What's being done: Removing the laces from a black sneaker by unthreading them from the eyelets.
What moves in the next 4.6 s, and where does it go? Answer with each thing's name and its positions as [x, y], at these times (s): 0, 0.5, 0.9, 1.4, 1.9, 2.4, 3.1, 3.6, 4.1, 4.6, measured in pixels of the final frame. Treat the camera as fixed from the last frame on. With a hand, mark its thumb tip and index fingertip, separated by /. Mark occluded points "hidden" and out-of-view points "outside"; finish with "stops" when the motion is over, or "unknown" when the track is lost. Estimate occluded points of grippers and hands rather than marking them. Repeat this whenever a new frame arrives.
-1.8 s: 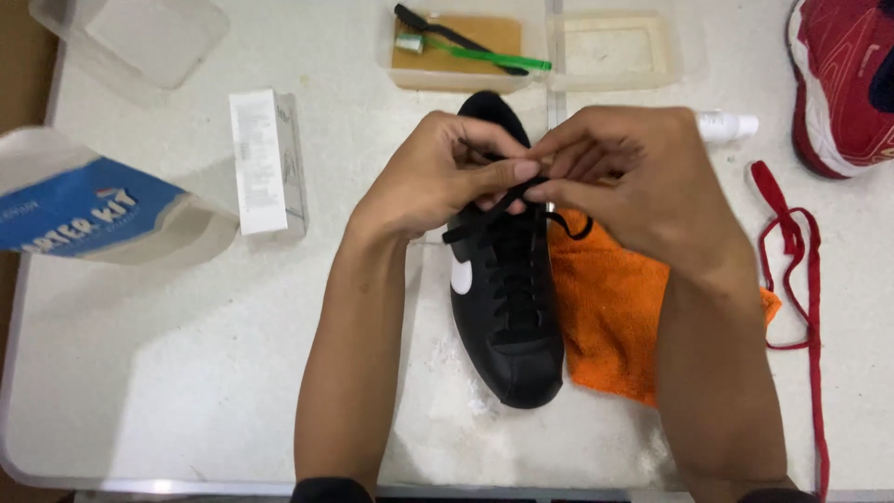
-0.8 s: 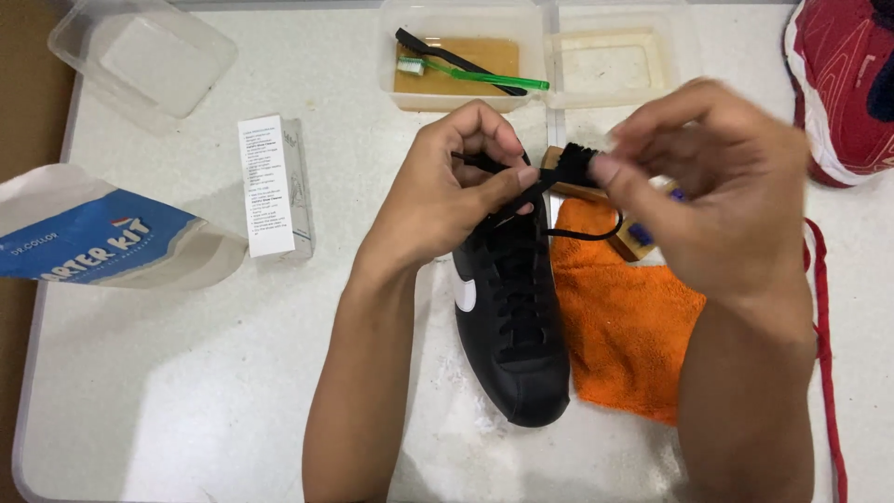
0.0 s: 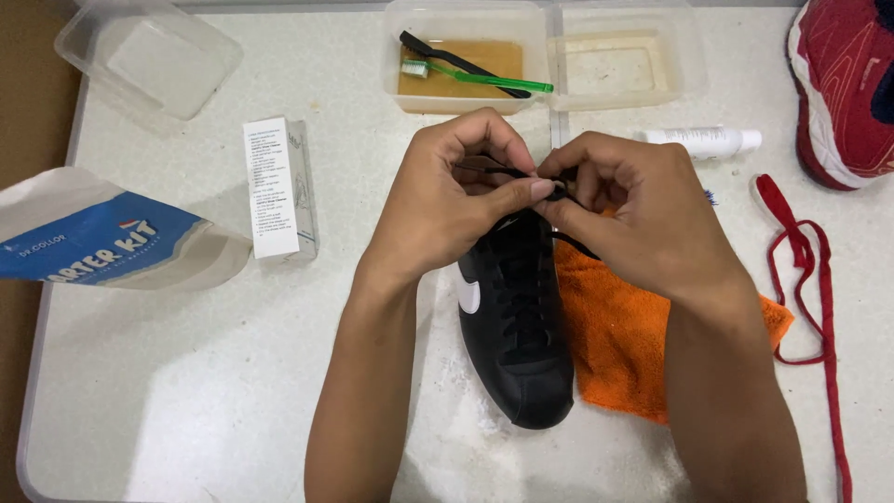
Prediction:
black shoelace: [524, 224] [527, 215] [524, 228] [515, 253] [516, 256] [518, 249] [512, 244] [520, 252] stops
left hand: [554, 182]/[526, 175] [538, 191]/[519, 182] [475, 244]/[466, 218] [490, 282]/[481, 231] [436, 251]/[472, 249] [414, 240]/[447, 248] [451, 226]/[434, 250] [476, 276]/[466, 261] [471, 268]/[466, 268] [470, 260]/[471, 268]
right hand: [538, 200]/[543, 192] [569, 175]/[556, 157] [599, 164]/[630, 118] [532, 245]/[526, 218] [555, 250]/[527, 219] [611, 233]/[592, 238] [554, 231]/[557, 240] [562, 237]/[570, 247] [542, 240]/[549, 246] [552, 246]/[558, 248]

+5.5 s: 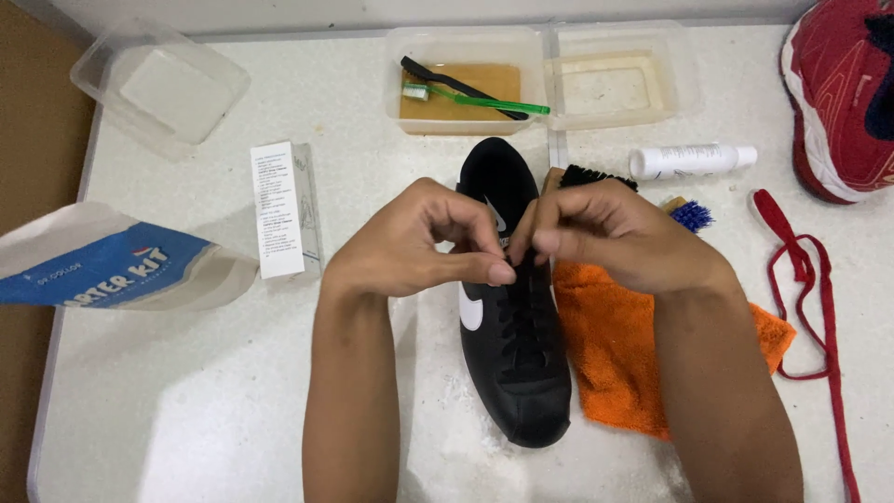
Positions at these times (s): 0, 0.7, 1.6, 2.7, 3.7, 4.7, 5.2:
black shoelace: [520, 278] [520, 273] [524, 262] [511, 258] [518, 258] [514, 252] [509, 264]
left hand: [512, 280]/[495, 275] [516, 259]/[534, 250] [488, 257]/[511, 240] [492, 229]/[519, 221] [522, 230]/[540, 222] [515, 216]/[485, 213] [505, 228]/[487, 217]
right hand: [537, 241]/[537, 261] [522, 264]/[526, 236] [563, 268]/[554, 273] [512, 252]/[495, 248] [505, 231]/[528, 223] [498, 261]/[522, 255] [499, 252]/[511, 242]

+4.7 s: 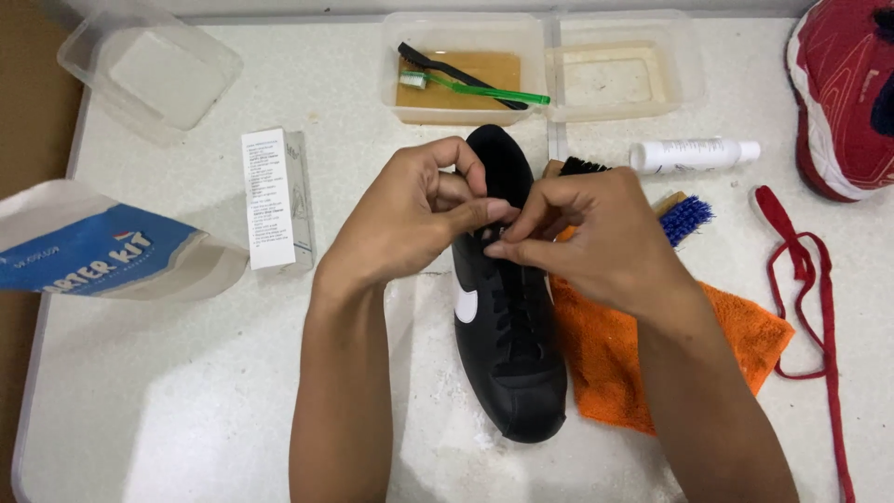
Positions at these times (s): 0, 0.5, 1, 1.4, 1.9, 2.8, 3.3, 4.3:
black shoelace: [506, 243] [500, 256] [500, 255] [502, 255] [508, 243] [518, 243] [509, 264] [492, 262]
left hand: [508, 206]/[476, 202] [497, 218]/[477, 206] [487, 217]/[478, 202] [495, 216]/[486, 191] [490, 239]/[489, 224] [501, 282]/[494, 261] [489, 256]/[493, 229] [475, 290]/[459, 278]
right hand: [489, 252]/[514, 246] [490, 243]/[503, 232] [498, 225]/[510, 219] [499, 236]/[520, 226] [526, 222]/[554, 206] [538, 194]/[550, 188] [517, 279]/[510, 251] [506, 259]/[499, 253]

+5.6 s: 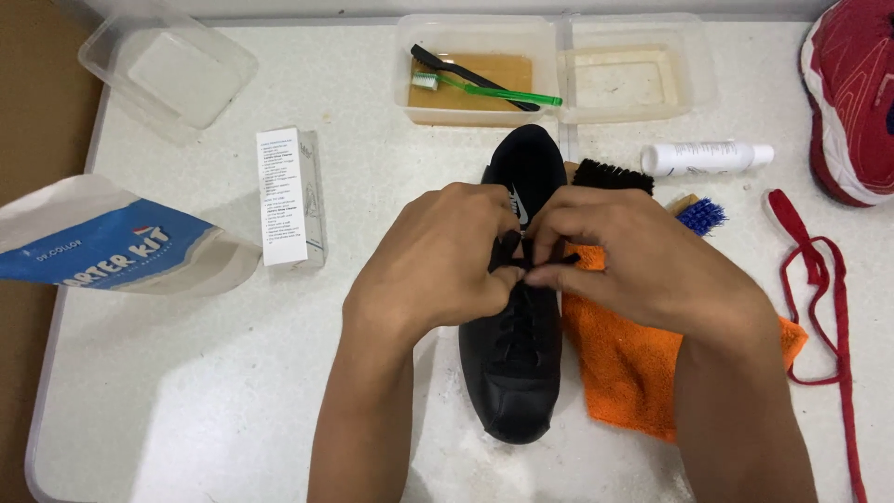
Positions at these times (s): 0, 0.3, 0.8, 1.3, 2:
black sneaker with white swoosh: [514, 289] [516, 288] [513, 288] [514, 288] [524, 269]
black shoelace: [521, 275] [522, 261] [520, 262] [526, 259] [611, 228]
left hand: [512, 271]/[501, 253] [512, 265]/[525, 239] [499, 254]/[506, 254] [509, 217]/[499, 236] [438, 145]/[458, 107]
right hand: [528, 283]/[536, 268] [534, 266]/[534, 255] [536, 257]/[531, 247] [521, 297]/[513, 242] [591, 219]/[616, 195]

